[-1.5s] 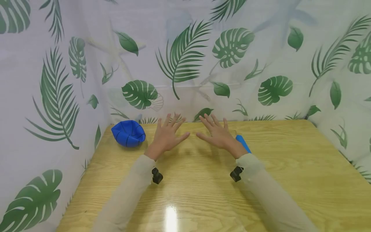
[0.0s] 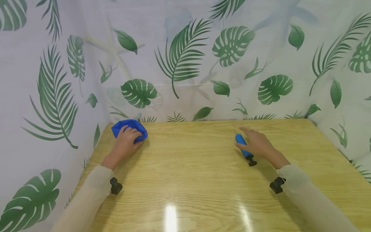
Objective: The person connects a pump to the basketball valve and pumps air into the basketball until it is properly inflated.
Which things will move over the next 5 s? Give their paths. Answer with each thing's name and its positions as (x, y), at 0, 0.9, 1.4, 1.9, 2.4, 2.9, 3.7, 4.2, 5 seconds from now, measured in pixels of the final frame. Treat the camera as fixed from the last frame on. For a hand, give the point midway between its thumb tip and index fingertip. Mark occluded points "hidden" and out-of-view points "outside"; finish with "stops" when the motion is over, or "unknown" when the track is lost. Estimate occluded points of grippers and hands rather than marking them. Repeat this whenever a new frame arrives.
small blue basketball: (130, 131) (175, 138) (198, 143) (196, 141) (197, 140) (194, 138) (185, 134) stops
blue hand pump with black plunger: (244, 148) (244, 148) (244, 148) (240, 146) (234, 137) (225, 136) (212, 144) (211, 149) (211, 147)
left hand: (152, 137) (183, 132) (201, 140) (203, 137) (207, 134) (201, 133) (193, 133) (192, 134) (193, 136)
right hand: (239, 134) (241, 139) (240, 139) (237, 140) (233, 132) (225, 131) (211, 140) (209, 146) (210, 146)

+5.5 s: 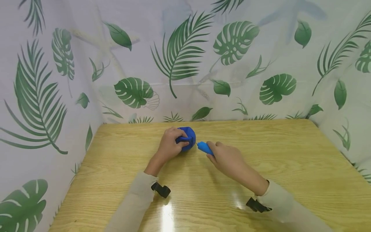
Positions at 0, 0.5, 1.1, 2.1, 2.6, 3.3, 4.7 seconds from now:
small blue basketball: (185, 139) (185, 139) (185, 140) (186, 139) (184, 138) (181, 137) (173, 140)
blue hand pump with black plunger: (209, 151) (208, 149) (207, 151) (208, 148) (209, 144) (205, 138) (205, 134)
left hand: (194, 139) (194, 139) (195, 140) (199, 137) (199, 137) (192, 130) (221, 132)
right hand: (212, 148) (207, 149) (206, 148) (210, 146) (212, 143) (215, 141) (226, 137)

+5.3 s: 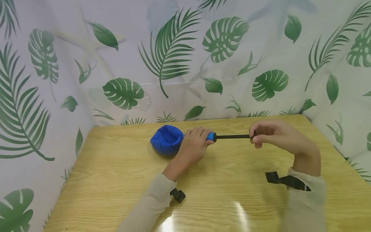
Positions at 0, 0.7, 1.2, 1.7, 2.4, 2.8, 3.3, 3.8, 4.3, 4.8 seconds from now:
blue hand pump with black plunger: (201, 136) (200, 137) (192, 131) (197, 134) (199, 136) (195, 134) (197, 135) (200, 136) (197, 134) (197, 134)
left hand: (216, 134) (215, 135) (208, 130) (213, 133) (214, 134) (211, 132) (213, 133) (215, 134) (213, 132) (212, 133)
right hand: (252, 137) (222, 140) (240, 136) (228, 136) (226, 138) (246, 135) (226, 137) (221, 138) (246, 133) (239, 133)

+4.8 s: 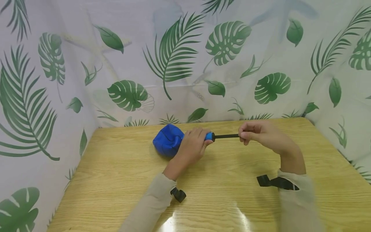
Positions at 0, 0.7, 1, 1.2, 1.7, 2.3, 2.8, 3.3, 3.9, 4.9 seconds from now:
blue hand pump with black plunger: (199, 135) (199, 137) (198, 137) (195, 135) (192, 133) (198, 139) (196, 136) (193, 134) (199, 138) (193, 134)
right hand: (241, 134) (222, 138) (226, 141) (237, 141) (240, 140) (221, 144) (232, 143) (239, 140) (221, 142) (244, 138)

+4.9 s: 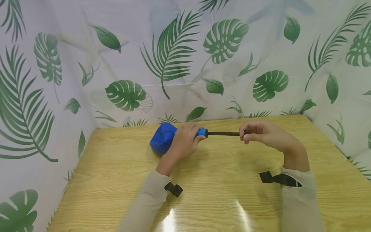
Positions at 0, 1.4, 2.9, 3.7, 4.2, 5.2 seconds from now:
blue hand pump with black plunger: (192, 133) (193, 131) (194, 134) (199, 137) (202, 139) (190, 132)
left hand: (209, 131) (210, 130) (210, 132) (214, 135) (217, 137) (206, 130)
right hand: (243, 136) (242, 133) (236, 135) (231, 136) (222, 140) (235, 134)

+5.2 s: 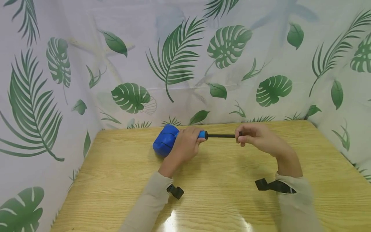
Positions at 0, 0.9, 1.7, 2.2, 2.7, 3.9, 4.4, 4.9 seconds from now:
right hand: (237, 138) (221, 141) (224, 139) (216, 141) (226, 140) (218, 139) (239, 135) (230, 137)

